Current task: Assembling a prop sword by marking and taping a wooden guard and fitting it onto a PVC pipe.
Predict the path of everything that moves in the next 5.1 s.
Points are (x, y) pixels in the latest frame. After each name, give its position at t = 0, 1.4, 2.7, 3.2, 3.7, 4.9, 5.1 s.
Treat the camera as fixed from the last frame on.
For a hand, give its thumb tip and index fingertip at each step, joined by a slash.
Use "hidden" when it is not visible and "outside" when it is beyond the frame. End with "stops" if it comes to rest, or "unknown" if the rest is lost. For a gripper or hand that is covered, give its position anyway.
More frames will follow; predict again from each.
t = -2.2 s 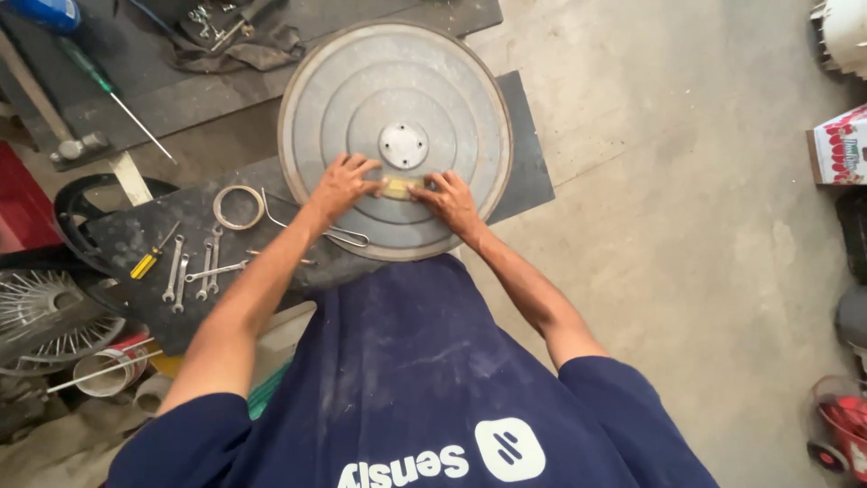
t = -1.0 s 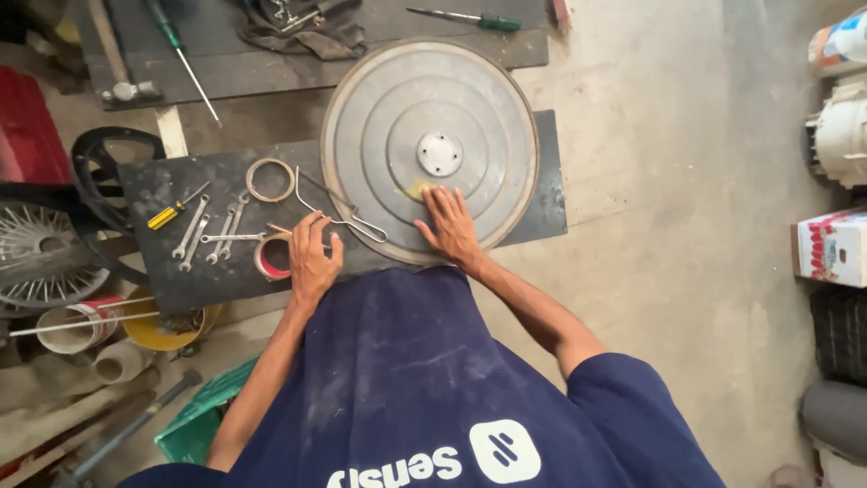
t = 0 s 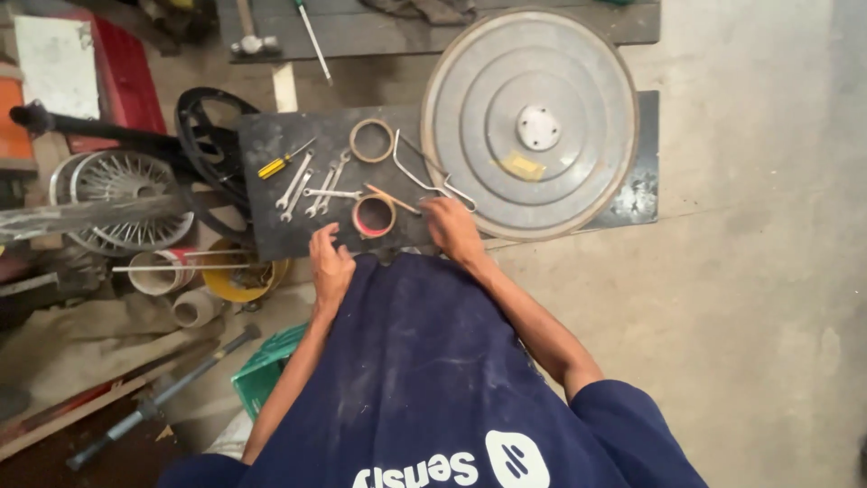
round grey metal disc: (530, 125) (530, 125) (530, 125) (530, 125) (530, 125) outside outside
brown tape roll with red core: (374, 216) (388, 194) (383, 230) (371, 217) (373, 223) stops
strip of yellowish tape: (522, 167) (522, 167) (522, 167) (522, 167) (522, 167) (604, 14) (516, 95)
left hand: (341, 252)/(336, 224) (364, 210)/(369, 196) (335, 188)/(327, 182) (331, 230)/(329, 226) (416, 206)/(417, 194) (449, 207)/(437, 186) (418, 211)/(406, 193)
right hand: (429, 222)/(419, 205) (385, 224)/(393, 214) (387, 235)/(387, 230) (373, 238)/(373, 233) (565, 230)/(565, 239) outside outside

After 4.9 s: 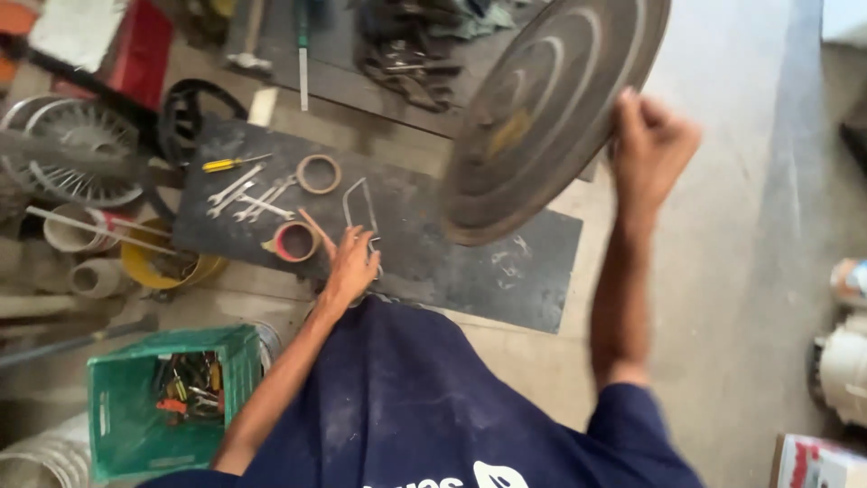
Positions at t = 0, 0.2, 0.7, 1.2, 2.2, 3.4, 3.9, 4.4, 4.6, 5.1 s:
round grey metal disc: (553, 111) (540, 96) (128, 155) outside outside (90, 422) (77, 432) (36, 432) stops
strip of yellowish tape: (508, 133) (421, 168) (115, 290) outside hidden (110, 392) (93, 398) (42, 402) stops
left hand: (375, 256)/(370, 235) (331, 244)/(327, 225) outside outside outside (84, 440)/(82, 439) (75, 450)/(55, 456) (76, 404)/(56, 411) (89, 382)/(76, 386) (278, 378)/(276, 371)
right hand: (621, 100)/(629, 138) (564, 7)/(608, 53) outside outside unknown

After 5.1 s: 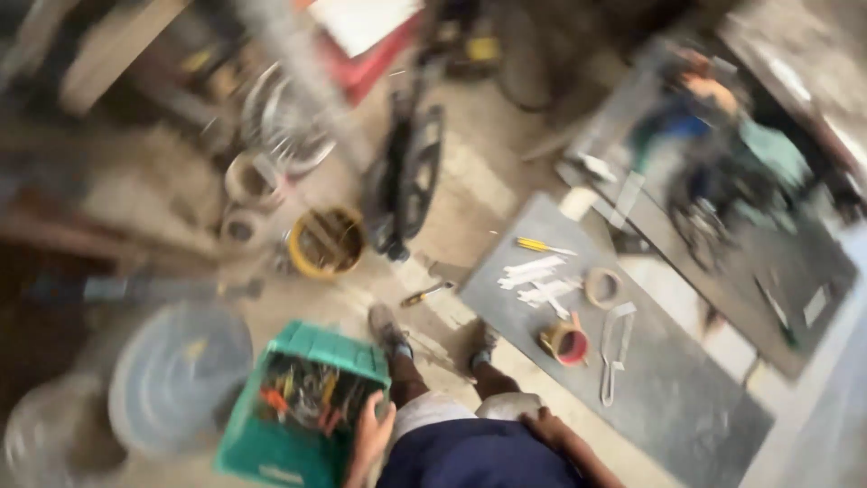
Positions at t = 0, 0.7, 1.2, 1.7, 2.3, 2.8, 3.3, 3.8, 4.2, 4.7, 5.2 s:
brown tape roll with red core: (565, 343) (565, 343) (565, 343) (572, 295) (651, 163) (640, 142) stops
small wire-frame hacksaw: (615, 352) (615, 352) (615, 352) (619, 299) (614, 297) (597, 295) (642, 288) (693, 218) (710, 229) stops
left hand: (393, 400)/(382, 386) (446, 391)/(425, 377) (484, 313)/(466, 303) (565, 311)/(573, 267) (652, 183)/(661, 140) (629, 220)/(645, 197) (545, 277)/(549, 261) (545, 265)/(548, 255) (575, 284)/(581, 278) (660, 343)/(664, 343) (662, 397)/(664, 393)
right hand: (519, 411)/(540, 410) (568, 435)/(543, 425) (584, 328)/(578, 338) (557, 313)/(580, 301) (559, 319)/(574, 310) (550, 325)/(567, 315) (602, 310)/(598, 310) (666, 221)/(659, 217) (667, 384)/(664, 376) (619, 451)/(616, 446) (676, 444)/(671, 436)

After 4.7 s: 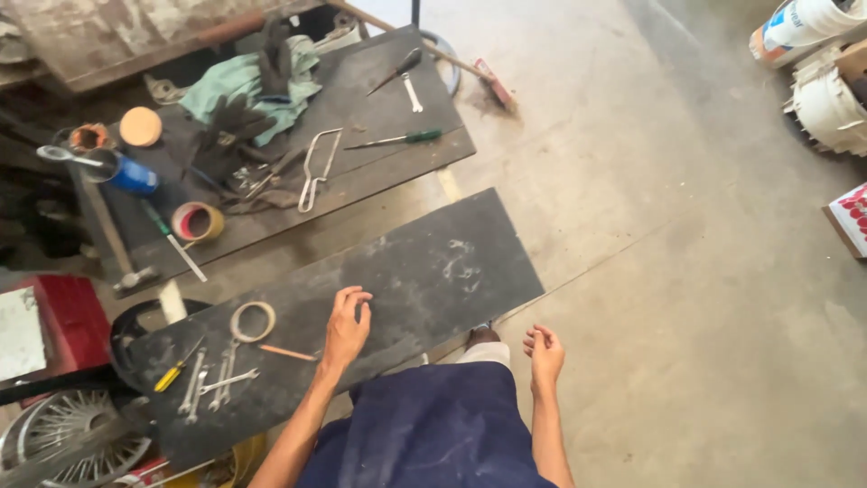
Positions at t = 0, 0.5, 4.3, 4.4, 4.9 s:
blue pipe with round guard: hidden hidden hidden (619, 128) (427, 293)
left hand: (362, 305)/(368, 297) (464, 287)/(465, 280) (489, 344)/(482, 301) (448, 368)/(453, 310) (341, 382)/(349, 390)
right hand: (535, 329)/(535, 324) (589, 241)/(581, 239) unknown

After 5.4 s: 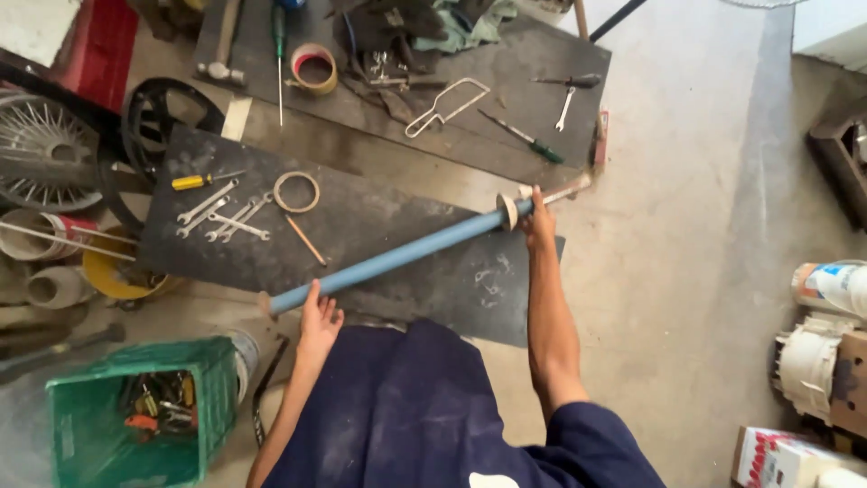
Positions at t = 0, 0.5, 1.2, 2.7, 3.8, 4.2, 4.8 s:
cream masking tape roll: (295, 192) (295, 192) (295, 192) (295, 192) (381, 221) (405, 287) (403, 341)
orange pen: (306, 240) (306, 240) (306, 240) (303, 236) (469, 249) (501, 302) (485, 372)
left hand: (317, 279)/(321, 293) (309, 320)/(310, 330) (340, 347)/(334, 363) (310, 237)/(306, 249) (378, 236)/(374, 213) (422, 302)/(418, 280) (422, 357)/(422, 340)
right hand: (535, 186)/(533, 197) (522, 170)/(530, 190) (537, 331)/(548, 333) (379, 233)/(383, 229) (487, 227)/(454, 240) (460, 300)/(486, 298) (422, 354)/(446, 358)

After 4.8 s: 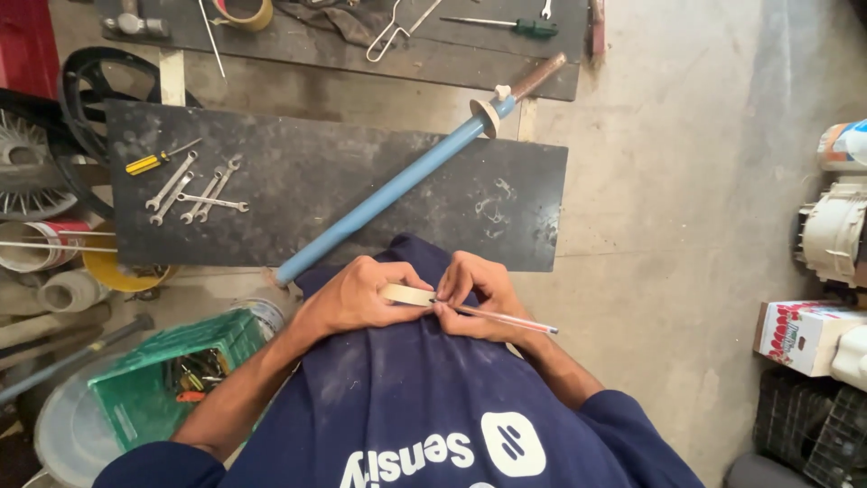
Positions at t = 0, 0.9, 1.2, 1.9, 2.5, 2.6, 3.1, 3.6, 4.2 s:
cream masking tape roll: (408, 294) (397, 294) (395, 294) (399, 295) (397, 294) (399, 294) (398, 293) (398, 292) (404, 271)
orange pen: (496, 317) (478, 308) (478, 308) (486, 308) (482, 306) (485, 306) (483, 305) (483, 303) (489, 205)
left hand: (430, 309)/(427, 291) (416, 308)/(412, 292) (415, 307)/(412, 291) (420, 310)/(416, 292) (418, 309)/(414, 293) (419, 307)/(415, 293) (417, 307)/(414, 291) (417, 305)/(413, 290) (427, 287)/(427, 264)
right hand: (429, 307)/(455, 306) (409, 303)/(439, 303) (411, 302)/(440, 303) (417, 300)/(445, 303) (415, 299)/(441, 301) (415, 299)/(442, 301) (412, 301)/(441, 302) (412, 301)/(440, 301) (457, 206)/(470, 236)

